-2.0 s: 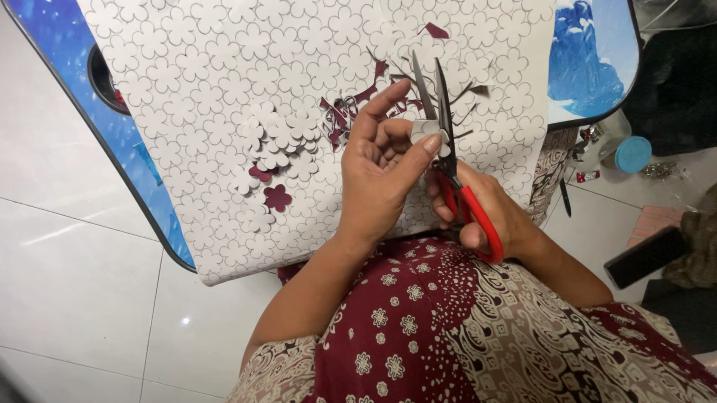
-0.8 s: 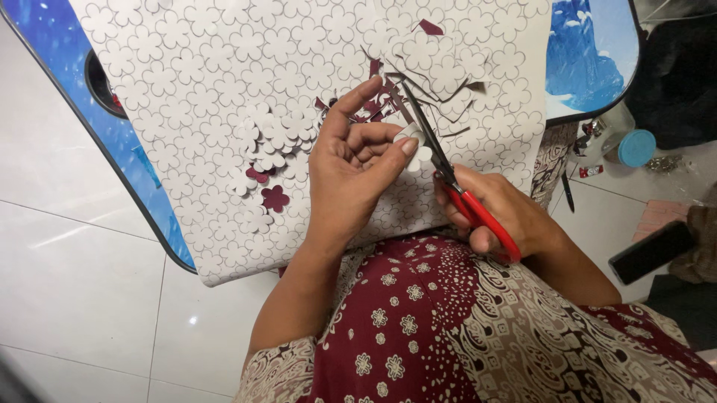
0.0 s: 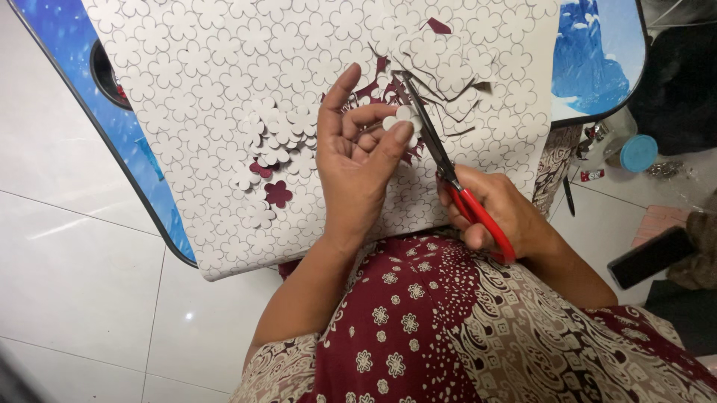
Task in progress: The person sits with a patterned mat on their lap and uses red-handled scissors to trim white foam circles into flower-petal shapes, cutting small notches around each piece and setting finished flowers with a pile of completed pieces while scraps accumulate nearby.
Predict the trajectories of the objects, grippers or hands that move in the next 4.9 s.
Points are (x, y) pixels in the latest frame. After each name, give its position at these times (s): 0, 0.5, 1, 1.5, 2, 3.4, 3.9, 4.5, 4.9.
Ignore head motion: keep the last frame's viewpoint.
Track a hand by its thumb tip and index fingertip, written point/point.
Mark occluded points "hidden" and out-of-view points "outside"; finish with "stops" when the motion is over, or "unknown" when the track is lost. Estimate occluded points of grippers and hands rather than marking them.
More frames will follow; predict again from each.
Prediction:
white foam flower piece: (403, 124) (426, 136) (418, 135) (404, 133) (405, 128) (436, 144) (425, 150) (406, 135) (410, 140)
left hand: (404, 127)/(355, 69) (435, 144)/(405, 86) (423, 145)/(387, 73) (405, 138)/(367, 71) (405, 130)/(370, 68) (428, 143)/(411, 112) (420, 151)/(401, 111) (407, 140)/(381, 98) (416, 147)/(393, 101)
right hand: (477, 237)/(452, 208) (487, 247)/(433, 157) (487, 247)/(445, 195) (485, 252)/(461, 210) (481, 243)/(459, 207) (482, 236)/(420, 166) (486, 238)/(435, 197) (469, 237)/(441, 201) (478, 238)/(429, 190)

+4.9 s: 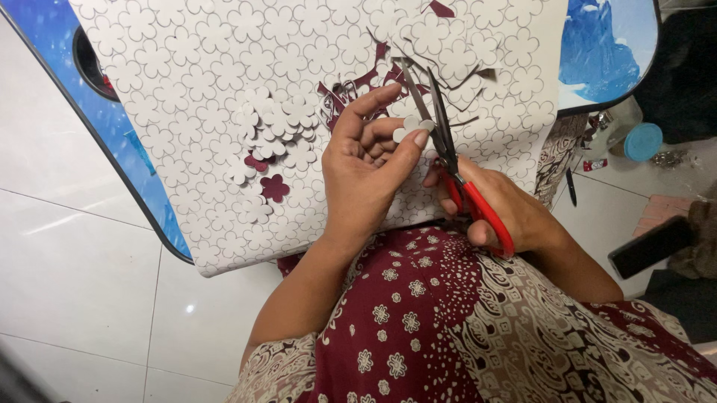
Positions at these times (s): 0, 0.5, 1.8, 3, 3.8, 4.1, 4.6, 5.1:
white foam flower piece: (413, 131) (417, 136) (388, 132) hidden hidden hidden hidden hidden
white foam flower piece: hidden hidden hidden (386, 88) (412, 113) (417, 116) (412, 116) (411, 109)
left hand: (420, 139)/(395, 90) (424, 145)/(402, 97) (393, 140)/(369, 123) (381, 92)/(359, 80) (410, 124)/(384, 119) (416, 126)/(390, 126) (413, 127)/(385, 123) (417, 127)/(384, 100)
right hand: (486, 234)/(432, 183) (475, 242)/(433, 175) (465, 223)/(441, 189) (477, 231)/(429, 176) (470, 236)/(425, 174) stops

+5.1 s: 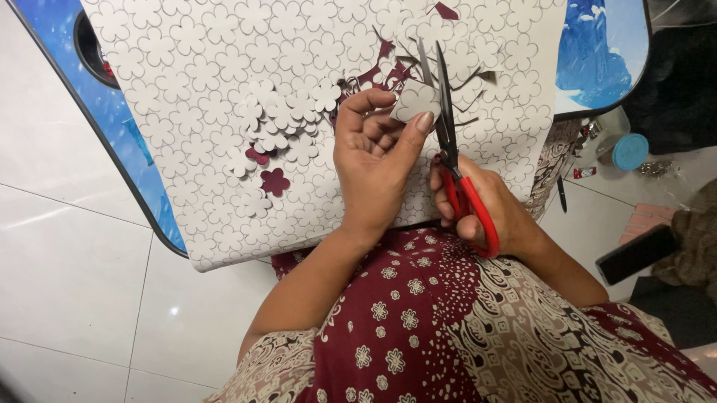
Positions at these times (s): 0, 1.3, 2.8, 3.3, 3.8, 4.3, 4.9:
red-handled scissors: (450, 156) (452, 170) (456, 157) (456, 163) (452, 167) (462, 155) (455, 163)
white foam flower piece: (417, 103) (410, 118) (436, 128) (430, 139) (413, 133) (382, 106) (418, 125)
left hand: (423, 121)/(390, 94) (409, 132)/(387, 85) (439, 128)/(416, 88) (431, 139)/(410, 88) (414, 134)/(397, 108) (379, 106)/(380, 76) (413, 136)/(393, 73)
right hand: (475, 228)/(434, 186) (485, 241)/(457, 204) (488, 222)/(433, 173) (494, 231)/(437, 186) (492, 235)/(451, 203) (492, 217)/(439, 177) (480, 235)/(435, 179)

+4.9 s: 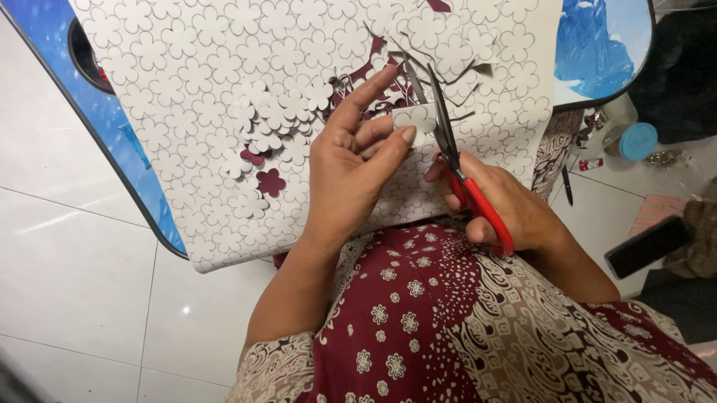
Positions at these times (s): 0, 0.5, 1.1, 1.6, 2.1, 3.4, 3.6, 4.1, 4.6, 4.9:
white foam flower piece: (413, 123) (411, 123) (402, 119) (391, 117) (379, 114) (414, 121) (407, 115) (410, 121) (410, 117) (423, 123)
left hand: (409, 134)/(387, 70) (408, 136)/(386, 71) (398, 126)/(371, 68) (385, 117)/(350, 61) (377, 114)/(334, 53) (411, 126)/(368, 66) (398, 122)/(335, 66) (407, 123)/(332, 59) (410, 124)/(339, 64) (423, 134)/(360, 66)
right hand: (479, 235)/(434, 177) (473, 234)/(439, 183) (473, 232)/(456, 196) (468, 236)/(462, 199) (469, 236)/(463, 203) (496, 221)/(440, 190) (486, 226)/(434, 190) (481, 230)/(425, 187) (484, 226)/(429, 186) (488, 222)/(428, 182)

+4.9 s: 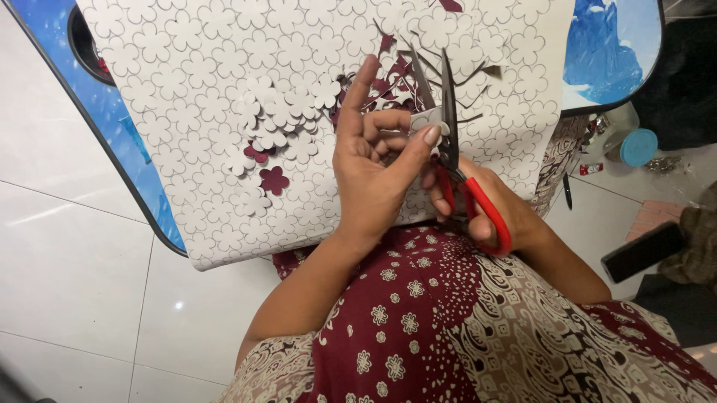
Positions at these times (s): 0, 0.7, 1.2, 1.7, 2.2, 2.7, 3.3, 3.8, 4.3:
white foam flower piece: (429, 125) (434, 124) (423, 122) (435, 131) (435, 130) (425, 128) (419, 124) (405, 117) (398, 108)
left hand: (428, 136)/(368, 66) (437, 133)/(403, 85) (429, 131)/(394, 87) (438, 144)/(407, 90) (433, 142)/(403, 88) (423, 138)/(392, 81) (418, 133)/(386, 78) (402, 121)/(368, 69) (397, 112)/(347, 62)
right hand: (492, 226)/(431, 184) (478, 234)/(424, 179) (474, 229)/(428, 182) (486, 233)/(425, 176) (493, 228)/(429, 179) (486, 228)/(426, 179) (485, 226)/(438, 187) (487, 226)/(444, 199) (476, 225)/(442, 197)

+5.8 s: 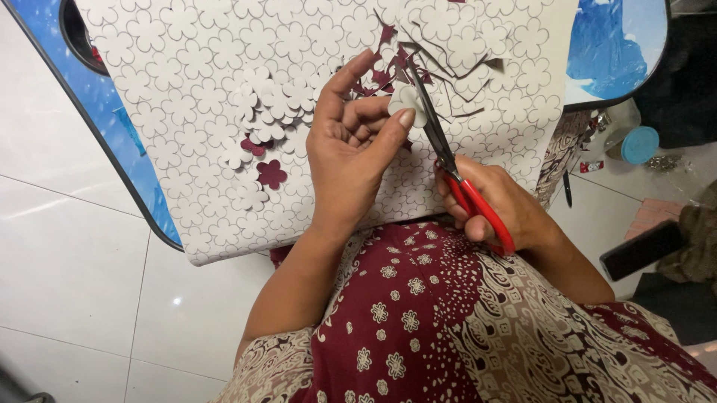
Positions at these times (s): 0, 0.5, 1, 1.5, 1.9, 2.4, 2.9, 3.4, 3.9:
red-handled scissors: (447, 161) (444, 164) (443, 167) (448, 155) (453, 153) (453, 151) (461, 156) (457, 157) (453, 162)
white foam flower piece: (407, 106) (401, 111) (397, 110) (424, 117) (437, 117) (439, 116) (448, 128) (432, 127) (413, 124)
left hand: (407, 117)/(366, 56) (395, 110)/(352, 51) (393, 109)/(351, 50) (422, 127)/(395, 75) (440, 133)/(428, 108) (441, 130)/(429, 111) (440, 130)/(438, 106) (426, 127)/(417, 89) (406, 118)/(393, 78)
right hand: (481, 230)/(447, 197) (478, 233)/(457, 204) (473, 232)/(455, 202) (492, 223)/(427, 183) (489, 223)/(427, 179) (483, 219)/(431, 180) (503, 226)/(431, 159) (503, 225)/(441, 187) (496, 227)/(449, 199)

